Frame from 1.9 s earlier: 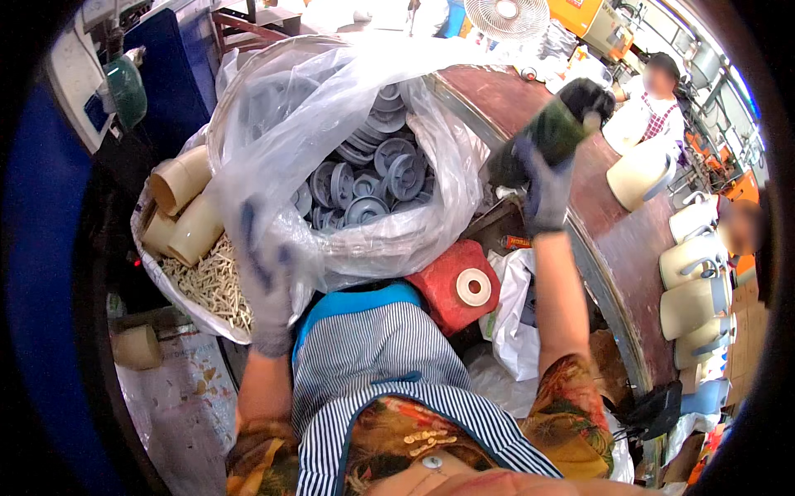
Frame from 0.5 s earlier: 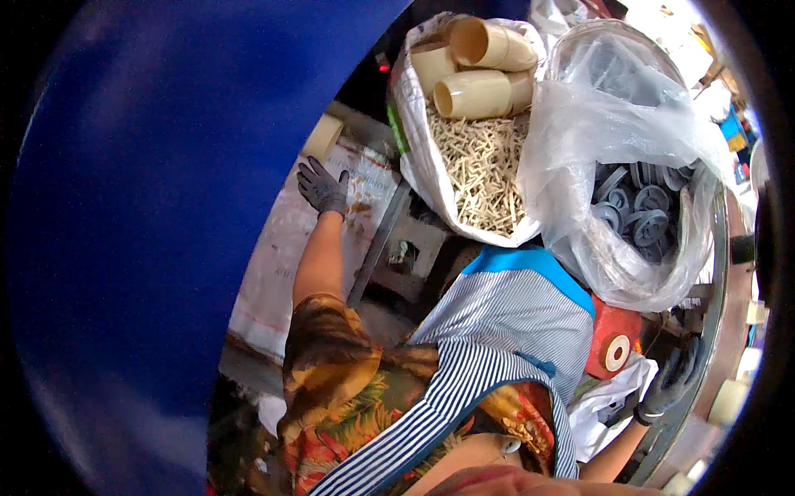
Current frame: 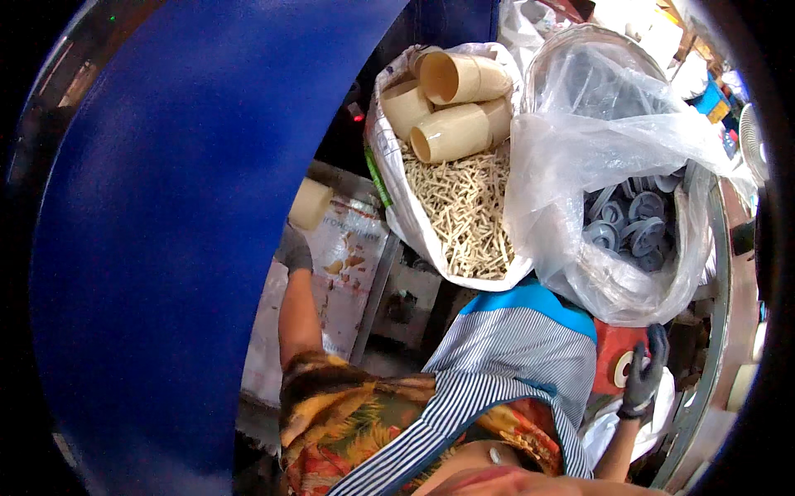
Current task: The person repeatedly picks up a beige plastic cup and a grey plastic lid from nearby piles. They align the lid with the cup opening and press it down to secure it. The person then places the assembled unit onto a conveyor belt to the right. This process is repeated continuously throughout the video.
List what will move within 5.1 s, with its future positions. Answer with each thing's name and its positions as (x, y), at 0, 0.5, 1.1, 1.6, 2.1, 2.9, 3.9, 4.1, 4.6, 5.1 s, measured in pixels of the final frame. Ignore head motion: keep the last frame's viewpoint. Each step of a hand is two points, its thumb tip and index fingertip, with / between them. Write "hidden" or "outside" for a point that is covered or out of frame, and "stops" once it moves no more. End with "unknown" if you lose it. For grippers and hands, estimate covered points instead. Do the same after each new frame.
beige plastic jug body: (309, 203) (321, 198) (568, 297) (616, 362) (604, 347) (556, 380) (549, 379) (539, 369) (552, 378) (547, 374)
grey spout top with handle: hidden hidden hidden hidden hidden hidden (546, 460) (532, 464) (600, 445) (599, 319)
left hand: (294, 229)/(279, 221) (345, 221)/(317, 195) (463, 320)/(474, 294) (572, 370)/(590, 344) (558, 367)/(569, 342) (565, 284)/(574, 300) (556, 296)/(566, 300) (543, 281)/(557, 291) (558, 327)/(572, 305) (563, 328)/(573, 311)
right hand: (643, 348)/(653, 330) (604, 351)/(616, 326) (522, 336)/(580, 260) (529, 366)/(594, 342) (525, 363)/(590, 338) (573, 447)/(585, 436) (555, 473)/(546, 468) (541, 475)/(535, 476) (592, 461)/(606, 457) (623, 332)/(616, 318)

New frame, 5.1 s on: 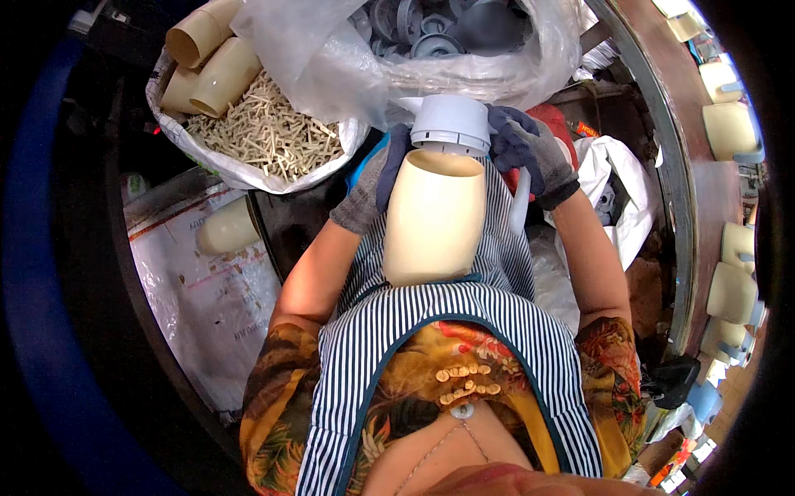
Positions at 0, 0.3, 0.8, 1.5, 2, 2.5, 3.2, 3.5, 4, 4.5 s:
beige plastic jug body: (434, 218) (440, 216) (441, 219) (469, 176) (563, 160) (560, 149) (374, 126) (370, 125) (375, 125) (430, 179)
grey spout top with handle: (451, 125) (459, 130) (459, 143) (481, 82) (593, 130) (598, 133) (300, 154) (294, 150) (278, 164) (304, 214)
round grey base lid: hidden hidden hidden hidden hidden hidden hidden hidden (475, 100) (530, 162)
cream ring-shaped tool: (553, 157) (553, 157) (553, 157) (552, 153) (742, 180) (643, 185) (553, 155) stops
left hand: (427, 160)/(432, 136) (416, 132)/(444, 140) (445, 165)/(454, 131) (462, 93)/(443, 68) (580, 165)/(583, 104) (627, 120)/(621, 82) (309, 171)/(290, 138) (299, 166)/(290, 151) (276, 150)/(290, 141) (284, 153)/(308, 144)
right hand: (498, 121)/(484, 113) (503, 130)/(491, 119) (495, 149)/(489, 126) (533, 163)/(551, 140) (721, 184)/(739, 174) (643, 181)/(651, 174) (488, 27)/(502, 17) (467, 32)/(495, 9) (482, 111)/(471, 70) (495, 175)/(493, 132)

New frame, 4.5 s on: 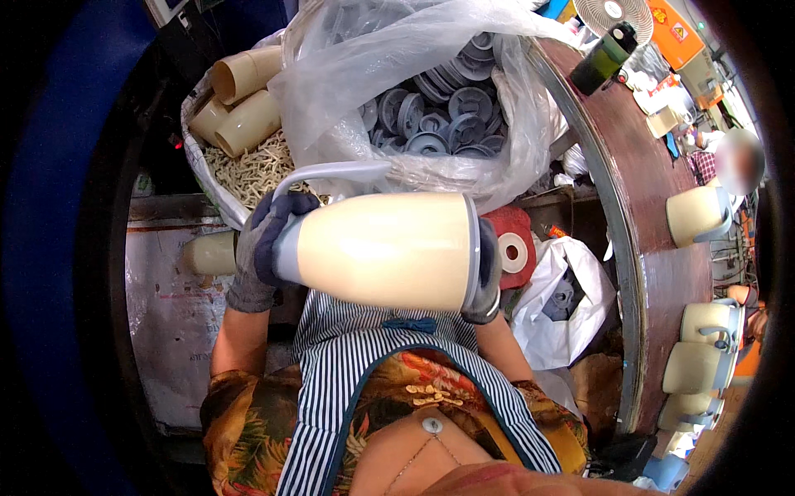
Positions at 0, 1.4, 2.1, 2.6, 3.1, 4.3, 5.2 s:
beige plastic jug body: (385, 250) (682, 243) stops
grey spout top with handle: (288, 249) hidden (721, 241) stops
beige plastic jug body: (210, 254) (194, 246) (391, 269) (385, 256) (343, 258) (394, 287) (393, 287)
left hand: (284, 205)/(304, 204) (205, 260)/(184, 249) (385, 294)/(404, 258) (381, 282)/(398, 244) (295, 178)/(302, 198) (377, 225)/(393, 212) (395, 200)/(420, 219)
right hand: (445, 260)/(450, 224) (555, 239)/(581, 212) (381, 318)/(421, 255) (375, 314)/(417, 241) (350, 308)/(382, 240) (489, 411)/(496, 411) (468, 226)/(455, 234)

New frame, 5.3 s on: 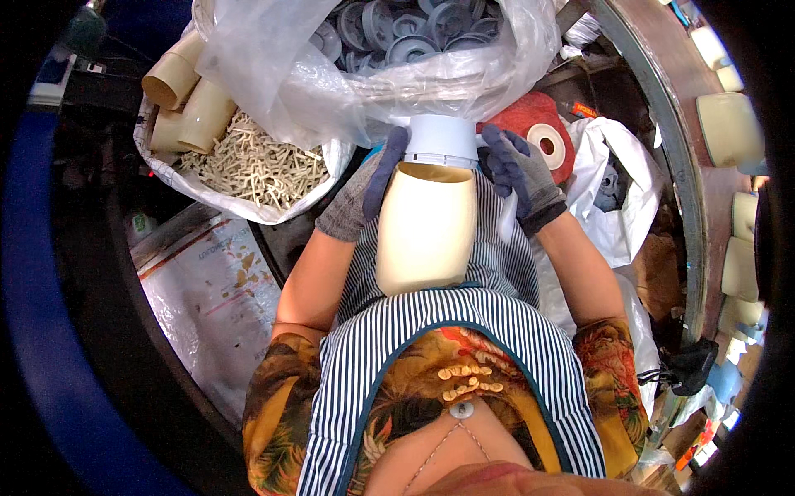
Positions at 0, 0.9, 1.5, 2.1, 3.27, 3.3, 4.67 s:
beige plastic jug body: (426, 228) (428, 232) (424, 227) (550, 161) (389, 120) (384, 121) (384, 209)
grey spout top with handle: (442, 140) (443, 150) (418, 138) (576, 121) (301, 155) (301, 156) (298, 260)
cream ring-shaped tool: (545, 146) (545, 146) (543, 142) (673, 165) (548, 143) stops
left hand: (404, 136)/(432, 139) (434, 141)/(441, 144) (409, 153)/(406, 121) (571, 161)/(569, 90) (286, 109)/(289, 100) (285, 110)/(287, 102) (269, 219)/(283, 200)
right hand: (490, 131)/(479, 143) (487, 146)/(484, 144) (522, 149)/(540, 130) (667, 181)/(685, 157) (499, 77)/(503, 55) (482, 65)/(482, 43) (492, 168)/(485, 121)

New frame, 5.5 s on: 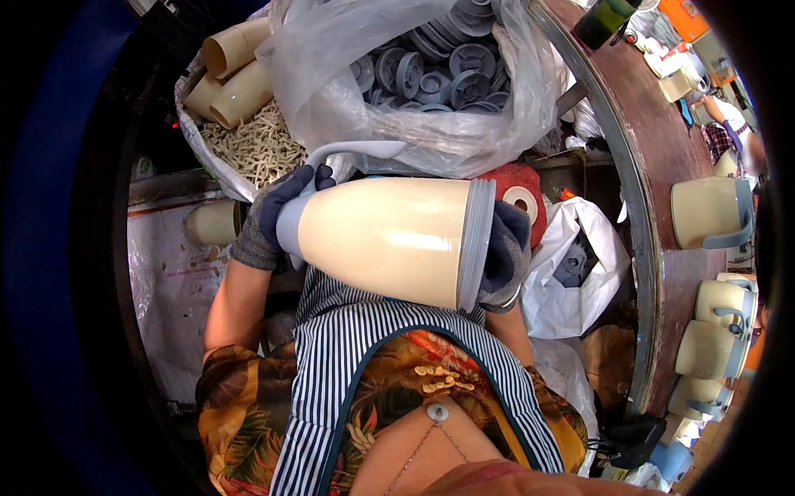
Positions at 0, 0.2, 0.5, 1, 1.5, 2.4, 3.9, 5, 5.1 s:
beige plastic jug body: (385, 241) (386, 242) (392, 244) (399, 225) (411, 206) (510, 221) (495, 175) hidden hidden
grey spout top with handle: (291, 224) (294, 224) (300, 220) (308, 211) (330, 215) (566, 174) (558, 212) hidden hidden
round grey base lid: (477, 244) (475, 248) (472, 252) (487, 235) (490, 200) hidden hidden hidden hidden
cream ring-shaped tool: (520, 205) (520, 205) (520, 205) (520, 205) (520, 205) (577, 261) hidden (519, 205) (519, 205)
left hand: (301, 172)/(321, 169) (307, 171)/(327, 170) (307, 164)/(328, 162) (311, 151)/(329, 154) (323, 163)/(338, 167) (519, 219)/(537, 222) (503, 260)/(517, 241) (189, 222)/(182, 237) (198, 225)/(191, 234)
right hand: (456, 266)/(478, 213) (456, 267)/(477, 217) (454, 270)/(471, 220) (464, 242)/(474, 211) (518, 215)/(521, 157) (599, 267)/(593, 245) (557, 214)/(564, 205) (660, 217)/(677, 199) (658, 194)/(675, 174)

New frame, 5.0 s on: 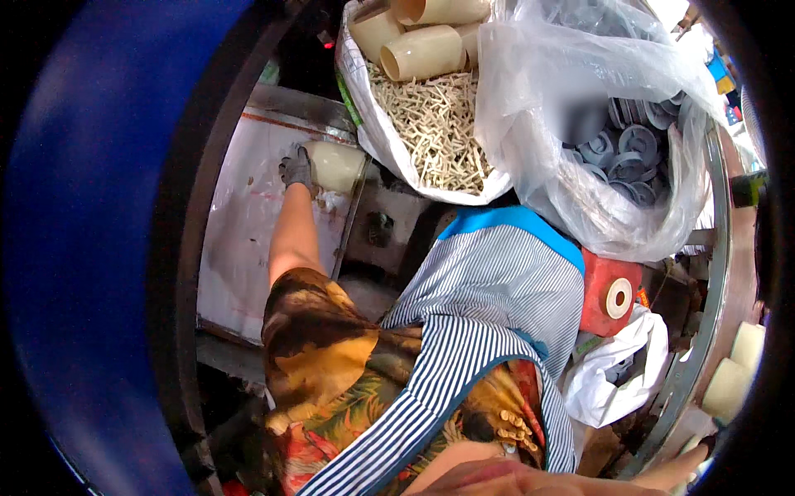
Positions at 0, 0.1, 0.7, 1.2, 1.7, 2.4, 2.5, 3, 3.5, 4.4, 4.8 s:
beige plastic jug body: (334, 166) (331, 170) (519, 242) (528, 280) (569, 279) (545, 292) (539, 289) (529, 287) (530, 303) (541, 295) (528, 298)
grey spout top with handle: hidden hidden hidden hidden hidden hidden hidden (572, 433) (592, 255) (586, 246) (571, 244)
left hand: (301, 149)/(285, 160) (308, 156)/(294, 160) (492, 280)/(507, 245) (517, 310)/(528, 290) (528, 168)/(541, 149) (577, 231)/(589, 235) (576, 229)/(583, 238) (557, 253)/(570, 243) (569, 233)/(582, 243) (580, 219)/(577, 231) (562, 251)/(570, 235)
right hand: (706, 359)/(722, 353) (715, 343)/(732, 335) (505, 304)/(554, 225) (499, 325)/(559, 273) (529, 313)/(595, 282) (516, 437)/(513, 440) (518, 434)/(515, 438) (581, 446)/(576, 443) (637, 270)/(623, 272) (618, 255)/(608, 252) (598, 261)/(595, 255)

